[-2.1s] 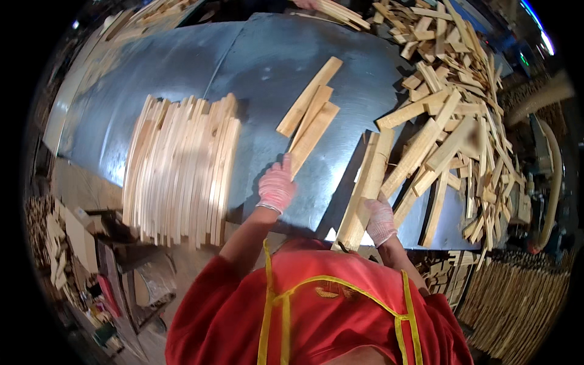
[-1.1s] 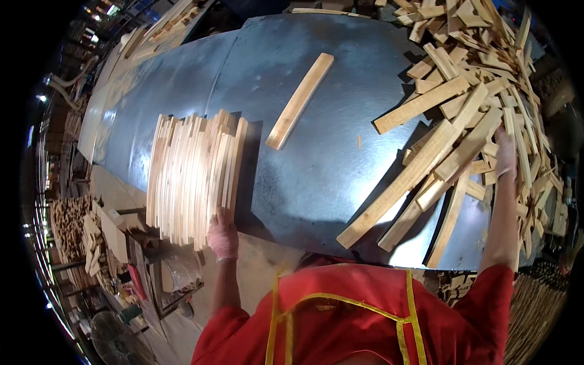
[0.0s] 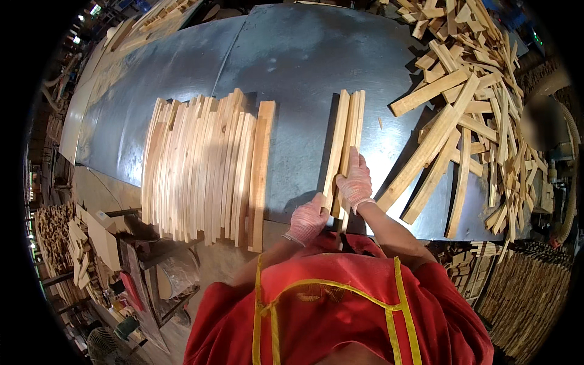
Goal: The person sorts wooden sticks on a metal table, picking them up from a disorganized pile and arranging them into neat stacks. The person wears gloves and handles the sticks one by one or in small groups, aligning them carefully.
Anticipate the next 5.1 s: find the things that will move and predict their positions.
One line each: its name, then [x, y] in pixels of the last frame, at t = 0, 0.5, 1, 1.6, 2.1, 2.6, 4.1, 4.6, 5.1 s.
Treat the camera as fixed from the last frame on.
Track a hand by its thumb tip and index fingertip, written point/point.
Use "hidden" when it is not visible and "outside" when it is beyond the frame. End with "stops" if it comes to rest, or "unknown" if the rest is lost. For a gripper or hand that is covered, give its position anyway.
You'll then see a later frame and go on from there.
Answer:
wooden stick: [261, 173] [257, 164] [248, 165] hidden hidden hidden hidden hidden hidden
small bunch of wooden sticks: [346, 153] [336, 162] [260, 165] hidden hidden hidden hidden hidden hidden
wooden stick: [417, 160] [417, 160] [417, 160] [421, 151] [340, 153] [278, 163] hidden hidden hidden
wooden stick: [432, 178] [432, 178] [432, 178] [432, 174] [368, 171] [286, 165] hidden hidden hidden
wooden stick: hidden hidden hidden [423, 109] [423, 109] [423, 109] [399, 123] [282, 159] [268, 171]
wooden stick: hidden hidden hidden hidden hidden hidden [462, 134] [406, 146] [473, 55]
left hand: [326, 211]/[320, 198] [259, 213]/[264, 195] [276, 216]/[261, 193] [381, 214]/[379, 186] [325, 222]/[325, 207] [285, 228]/[275, 218] [394, 168]/[392, 165] [271, 221]/[266, 208] [340, 219]/[338, 195]
right hand: [338, 175]/[355, 148] [327, 175]/[341, 147] [285, 173]/[284, 147] [425, 170]/[443, 162] [366, 168]/[376, 149] [289, 178]/[296, 152] [466, 164]/[468, 152] [402, 181]/[413, 157] [472, 81]/[465, 69]

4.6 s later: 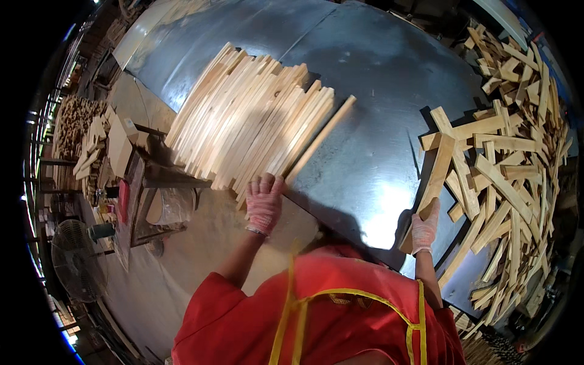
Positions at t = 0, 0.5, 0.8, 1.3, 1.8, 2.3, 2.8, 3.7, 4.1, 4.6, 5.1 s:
wooden stick: [318, 143] [301, 148] [301, 148] hidden hidden hidden hidden hidden hidden hidden hidden
wooden stick: [434, 185] [528, 127] hidden hidden hidden hidden hidden hidden hidden hidden hidden
wooden stick: hidden [482, 164] [451, 164] [389, 194] [287, 128] [263, 132] stops
wooden stick: hidden hidden hidden hidden [520, 223] [521, 214] [505, 213] [336, 143] [328, 137] [321, 146] hidden
wooden stick: hidden hidden hidden hidden [496, 173] [496, 173] [496, 173] [496, 173] [495, 175] [386, 177] [324, 132]
wooden stick: hidden hidden hidden hidden hidden hidden hidden [493, 200] [493, 200] [493, 200] [473, 193]
left hand: [282, 194]/[283, 180] [345, 222]/[353, 199] [368, 237]/[380, 216] [368, 230]/[371, 206] [285, 143]/[283, 130] [360, 197]/[368, 175] [386, 229]/[400, 210] [297, 183]/[292, 157] [297, 183]/[292, 157] [377, 204]/[375, 193] [305, 178]/[306, 150]
right hand: [417, 215]/[436, 198] [518, 151]/[517, 137] [473, 186]/[481, 165] [413, 230]/[419, 217] [399, 213]/[410, 195] [496, 232]/[503, 233] [469, 231]/[481, 225] [490, 224]/[498, 227] [475, 174]/[493, 179] [359, 230]/[379, 207] [453, 189]/[452, 192]

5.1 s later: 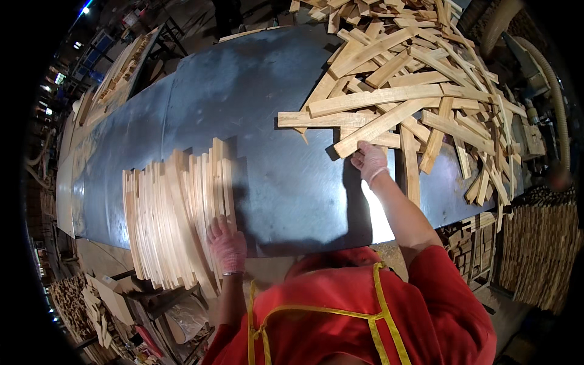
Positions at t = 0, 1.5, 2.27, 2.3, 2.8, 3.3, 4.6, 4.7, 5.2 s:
wooden stick: [381, 126] [261, 181] hidden hidden hidden hidden hidden hidden hidden
wooden stick: hidden [402, 103] [406, 108] [405, 111] [317, 178] [234, 212] hidden hidden hidden
wooden stick: hidden hidden [363, 109] [363, 109] [344, 162] [306, 174] [252, 202] hidden hidden
left hand: [239, 234]/[221, 215] [283, 221]/[260, 204] [316, 222]/[302, 197] [325, 222]/[310, 197] [331, 194]/[326, 187] [252, 238]/[233, 224] [263, 248]/[248, 233] [263, 248]/[246, 232] [334, 230]/[321, 204]
right hand: [360, 139]/[362, 142] [286, 248]/[288, 230] [389, 115]/[409, 102] [386, 122]/[407, 106] [357, 188]/[356, 166] [316, 203]/[324, 180] [264, 249]/[265, 233] [290, 219]/[290, 201] [384, 175]/[394, 165]

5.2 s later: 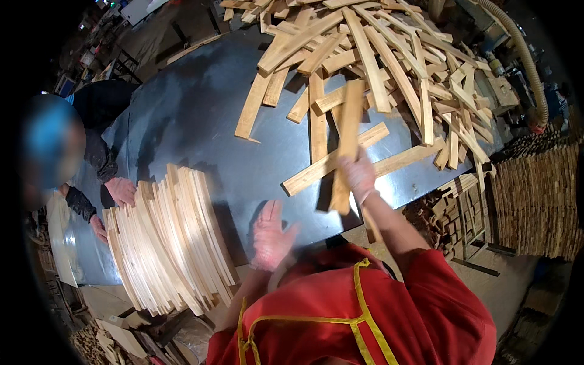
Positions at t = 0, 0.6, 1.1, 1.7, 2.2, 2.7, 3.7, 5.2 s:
wooden stick: [348, 146] [238, 190] [191, 234] hidden hidden hidden hidden hidden
wooden stick: hidden [324, 177] [221, 223] hidden hidden hidden hidden hidden
wooden stick: [367, 59] [367, 59] [367, 59] [361, 61] [320, 132] [267, 177] hidden hidden
wooden stick: [406, 158] [406, 158] [406, 158] [406, 158] [406, 158] [361, 178] hidden hidden
wooden stick: [332, 162] [332, 162] [332, 162] [332, 162] [332, 162] [332, 162] [333, 176] hidden
left hand: [296, 226]/[278, 202] [258, 232]/[255, 226] [214, 262]/[211, 256] [276, 221]/[267, 204] [311, 199]/[291, 178] [272, 236]/[258, 219] [299, 238]/[279, 216] [278, 257]/[258, 241]
right hand: [337, 160]/[349, 147] [320, 182]/[325, 159] [228, 241]/[227, 229] [332, 59]/[350, 42] [344, 198]/[341, 163] [361, 187]/[356, 165] [326, 193]/[312, 181] [323, 146]/[312, 137]

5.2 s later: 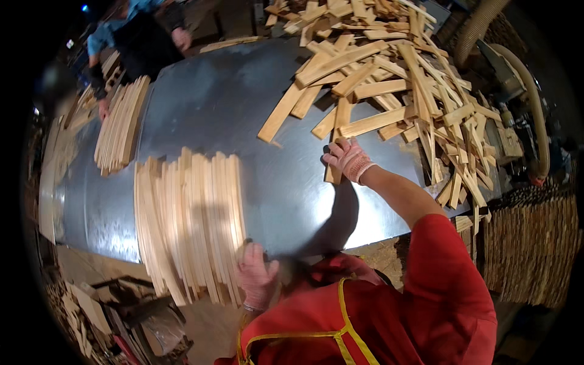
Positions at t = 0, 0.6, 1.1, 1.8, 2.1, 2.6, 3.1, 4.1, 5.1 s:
wooden stick: [339, 139] [314, 217] [295, 211] hidden hidden hidden hidden hidden hidden
wooden stick: hidden [418, 78] [383, 105] [248, 206] hidden hidden hidden hidden hidden
wooden stick: hidden hidden [423, 127] [423, 127] [412, 124] [322, 167] [283, 199] hidden hidden
wooden stick: hidden hidden hidden hidden hidden hidden [346, 122] [355, 31] hidden
left hand: [274, 264]/[258, 245] [304, 252]/[289, 231] [298, 243]/[298, 241] [275, 256]/[254, 240] [287, 265]/[269, 246] [333, 217]/[324, 207] [296, 238]/[289, 231] [287, 254]/[276, 235] [224, 302]/[231, 300]
right hand: [336, 167]/[327, 156] [410, 95]/[423, 85] [382, 163]/[388, 143] [263, 244]/[260, 227] [396, 139]/[407, 130] [367, 154]/[371, 133] [358, 157]/[363, 136] [355, 75]/[356, 63] [277, 223]/[279, 209]

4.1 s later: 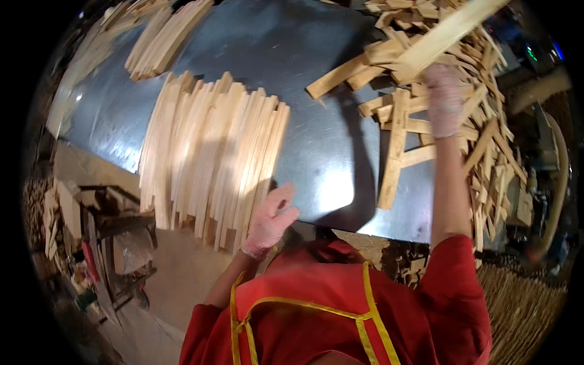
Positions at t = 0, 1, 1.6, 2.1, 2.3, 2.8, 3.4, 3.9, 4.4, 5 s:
wooden stick: hidden [219, 164] [229, 121] [182, 151] stops
wooden stick: [420, 155] [420, 155] [420, 155] [429, 160] [389, 160] [279, 178] hidden hidden hidden hidden
large bundle of wooden sticks: hidden [254, 164] [254, 164] [254, 164] [254, 164] [254, 164] [273, 159] [277, 137] [261, 149] [255, 162]
left hand: [295, 213]/[291, 189] [207, 238]/[215, 239] [225, 214]/[219, 198] [217, 195]/[206, 178] [239, 208]/[227, 192] [197, 233]/[190, 232] [241, 191]/[236, 190] [251, 140]/[233, 134] [223, 147]/[212, 118] [227, 247]/[230, 247]
right hand: [431, 74]/[435, 64] [296, 179]/[301, 167] [294, 210]/[293, 194] [440, 146]/[434, 148] [393, 151]/[387, 148] [283, 175]/[290, 162] [302, 156]/[313, 145] [295, 122]/[302, 112] [297, 143]/[313, 109] [300, 201]/[306, 175]

